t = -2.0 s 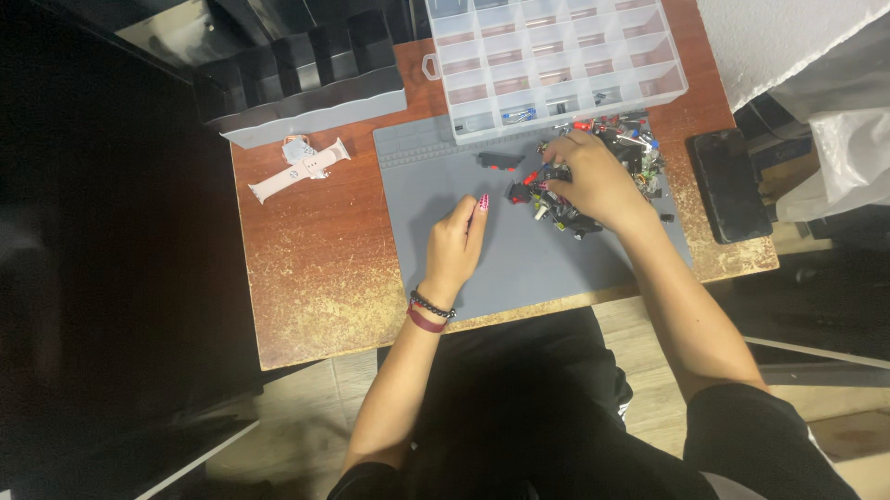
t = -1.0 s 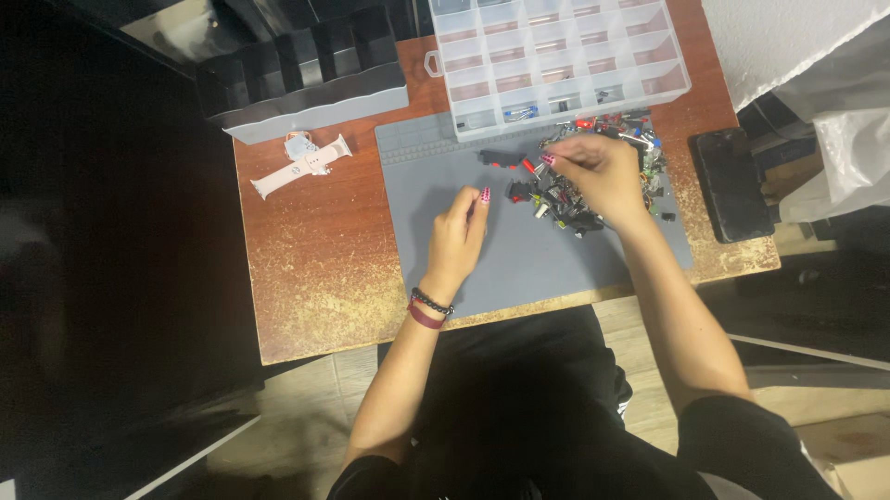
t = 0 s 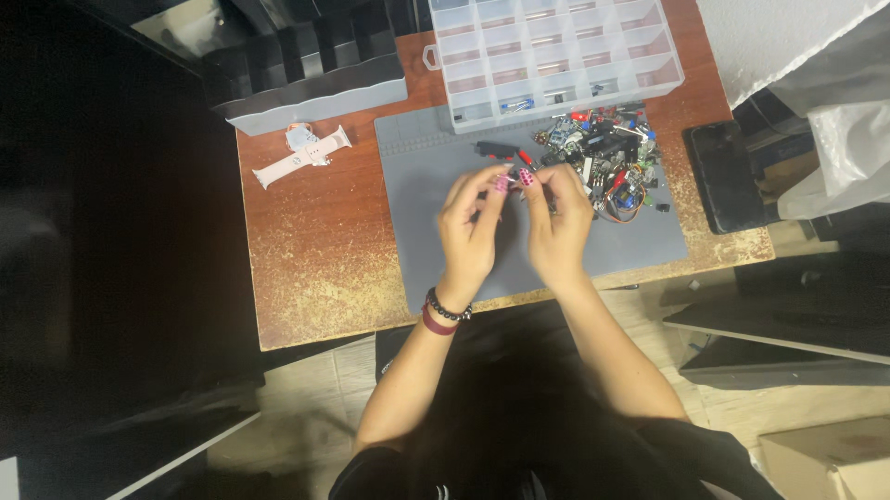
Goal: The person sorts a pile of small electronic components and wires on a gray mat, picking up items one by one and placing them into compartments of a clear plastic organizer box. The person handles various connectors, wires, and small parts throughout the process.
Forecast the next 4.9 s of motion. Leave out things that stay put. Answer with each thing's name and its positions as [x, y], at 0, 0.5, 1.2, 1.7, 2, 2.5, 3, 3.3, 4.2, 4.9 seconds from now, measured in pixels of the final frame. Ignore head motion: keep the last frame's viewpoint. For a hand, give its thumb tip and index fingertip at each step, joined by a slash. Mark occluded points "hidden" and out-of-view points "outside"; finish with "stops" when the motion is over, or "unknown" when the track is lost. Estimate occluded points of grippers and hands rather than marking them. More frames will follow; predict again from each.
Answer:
small blue component with metal leads: [512, 179] [514, 181] [512, 183] [510, 189] [510, 192] [509, 198] [508, 203] [511, 198] [516, 189] [521, 102]
left hand: [497, 184]/[506, 167] [480, 183]/[488, 176] [508, 192]/[504, 183] [480, 185]/[501, 175] [508, 198]/[509, 181] [505, 208]/[495, 183] [508, 212]/[507, 185] [511, 206]/[515, 193] [507, 194]/[516, 195] [509, 101]/[523, 94]
right hand: [529, 173]/[525, 189] [535, 171]/[524, 194] [525, 179]/[511, 206] [521, 181]/[506, 210] [521, 183]/[511, 210] [511, 184]/[518, 195] [517, 189]/[516, 201] [529, 182]/[523, 201] [536, 193]/[527, 188] [604, 192]/[597, 187]

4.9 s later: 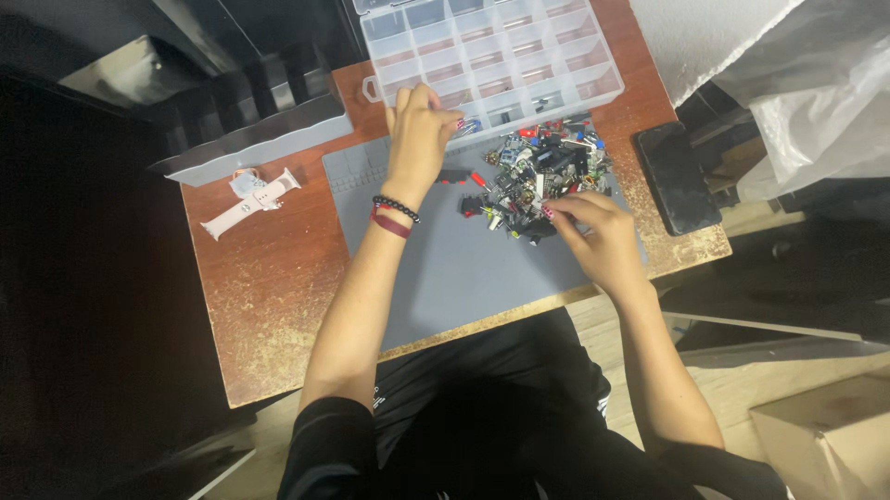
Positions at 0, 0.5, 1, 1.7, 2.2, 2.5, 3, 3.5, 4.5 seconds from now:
red plug with metal tip: [478, 179] [478, 179] [478, 179] [476, 183] [481, 171] [469, 199] [471, 213] [465, 221] [447, 217]
left hand: [454, 124]/[467, 117] [458, 123]/[468, 123] [430, 215]/[430, 209] [437, 235]/[440, 230] [437, 225]/[441, 215] [436, 213]/[446, 200] [460, 228]/[464, 224] [444, 227]/[455, 222] [458, 224]/[449, 202]
right hand: [553, 212]/[546, 208] [548, 213]/[542, 210] [541, 190]/[535, 179] [476, 191]/[477, 185] [484, 171]/[481, 146] [477, 192]/[470, 186] [481, 202]/[480, 201] [479, 213]/[472, 226] [460, 214]/[461, 205]

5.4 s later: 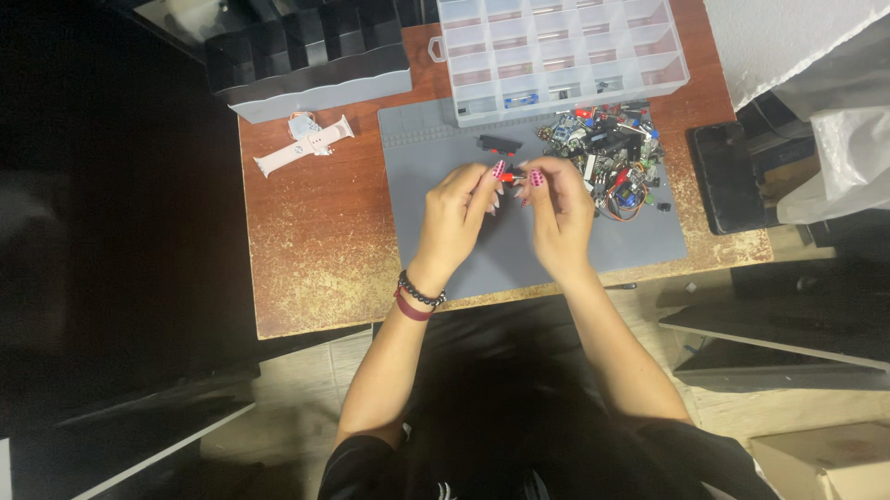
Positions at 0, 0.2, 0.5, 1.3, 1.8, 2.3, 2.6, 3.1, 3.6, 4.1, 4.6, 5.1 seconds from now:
red plug with metal tip: [506, 178] [504, 177] [506, 178] [509, 180] [528, 156] [586, 94] [576, 49] [555, 59] [550, 66] [551, 63] [555, 50] [551, 64]
left hand: [494, 176]/[498, 188] [490, 171]/[497, 192] [484, 177]/[498, 184] [497, 176]/[498, 210] [487, 156]/[494, 189] [481, 168]/[476, 198] [487, 168]/[480, 194] [489, 168]/[478, 193] [487, 168]/[470, 195] [488, 168]/[470, 196] [487, 169]/[469, 194] [489, 165]/[476, 195]
right hand: [538, 171]/[523, 169] [521, 182]/[516, 170] [531, 175]/[520, 180] [516, 182]/[508, 173] [545, 150]/[532, 160] [611, 85]/[595, 89] [587, 52]/[587, 46] [567, 55]/[554, 47] [557, 60]/[551, 55] [562, 61]/[558, 58] [570, 45]/[562, 45] [564, 59]/[555, 56]

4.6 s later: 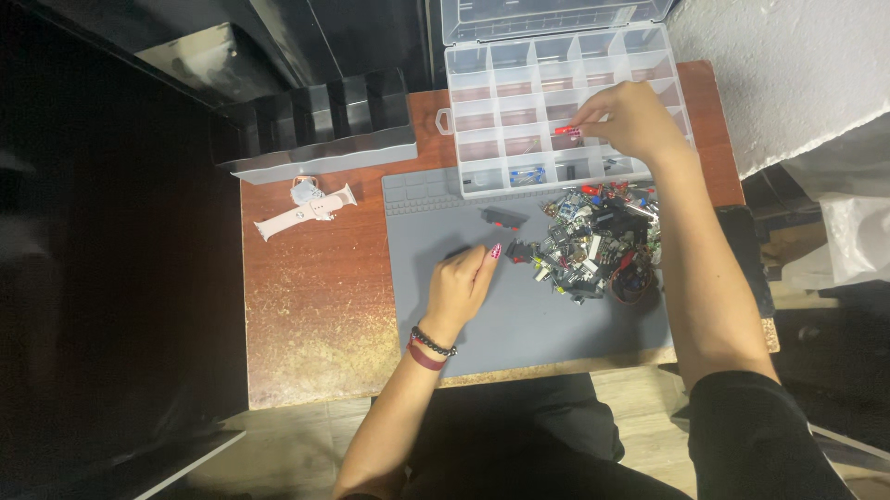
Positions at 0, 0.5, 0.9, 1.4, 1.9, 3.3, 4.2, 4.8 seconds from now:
red connector: [591, 190] [591, 190] [591, 190] [591, 190] [591, 190] [585, 201] [591, 198] [519, 256]
left hand: [492, 253]/[472, 276] [494, 250]/[479, 277] [493, 251]/[480, 276] [492, 255]/[473, 278] [492, 256]/[481, 280] [498, 255]/[484, 280] [493, 253]/[484, 277] [511, 272]/[516, 276]
right hand: [580, 127]/[572, 126] [573, 143]/[565, 137] [563, 144]/[560, 133] [594, 133]/[593, 131] [555, 225]/[562, 206] [593, 206]/[597, 200] [582, 208]/[584, 198] [523, 260]/[522, 255]

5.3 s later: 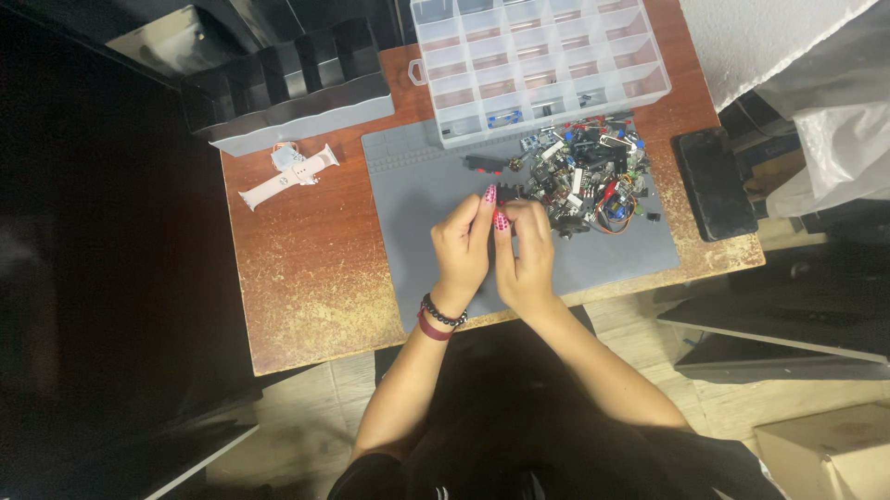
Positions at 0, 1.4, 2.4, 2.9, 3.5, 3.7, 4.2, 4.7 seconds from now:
red connector: hidden [490, 215] [540, 78] stops
left hand: [487, 198]/[487, 228] [491, 214]/[492, 210] [458, 201]/[472, 212] stops
right hand: [502, 217]/[493, 217] [492, 222]/[489, 204] [555, 72]/[556, 84] [552, 75]/[552, 83] [578, 141]/[580, 136] [586, 199]/[581, 184] [524, 214]/[533, 198] [527, 209]/[529, 203]

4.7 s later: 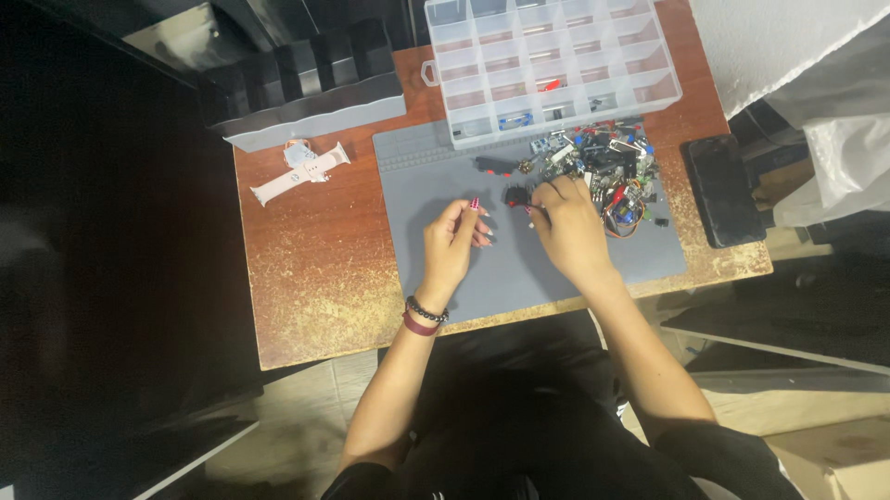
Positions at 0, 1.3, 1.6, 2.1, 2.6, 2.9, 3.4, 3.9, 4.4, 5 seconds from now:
tiny dark electronic component: [533, 211] [499, 232] [477, 219] [496, 234] [509, 219] [488, 192] [497, 189] [488, 197] [485, 191] [493, 192]
left hand: [474, 206]/[484, 215] [493, 228]/[499, 238] [467, 221]/[473, 219] [487, 236]/[493, 227] [508, 229]/[505, 221] [487, 202]/[488, 197] [495, 201]/[499, 186] [496, 213]/[485, 192] [489, 208]/[480, 190] [493, 200]/[497, 195]
right hand: [537, 213]/[539, 207] [502, 240]/[503, 234] [484, 273]/[484, 269] [520, 237]/[521, 212] [510, 227]/[509, 224] [517, 211]/[509, 193] [504, 192]/[500, 180] [497, 198]/[492, 195] [494, 189]/[494, 191] [500, 184]/[501, 185]

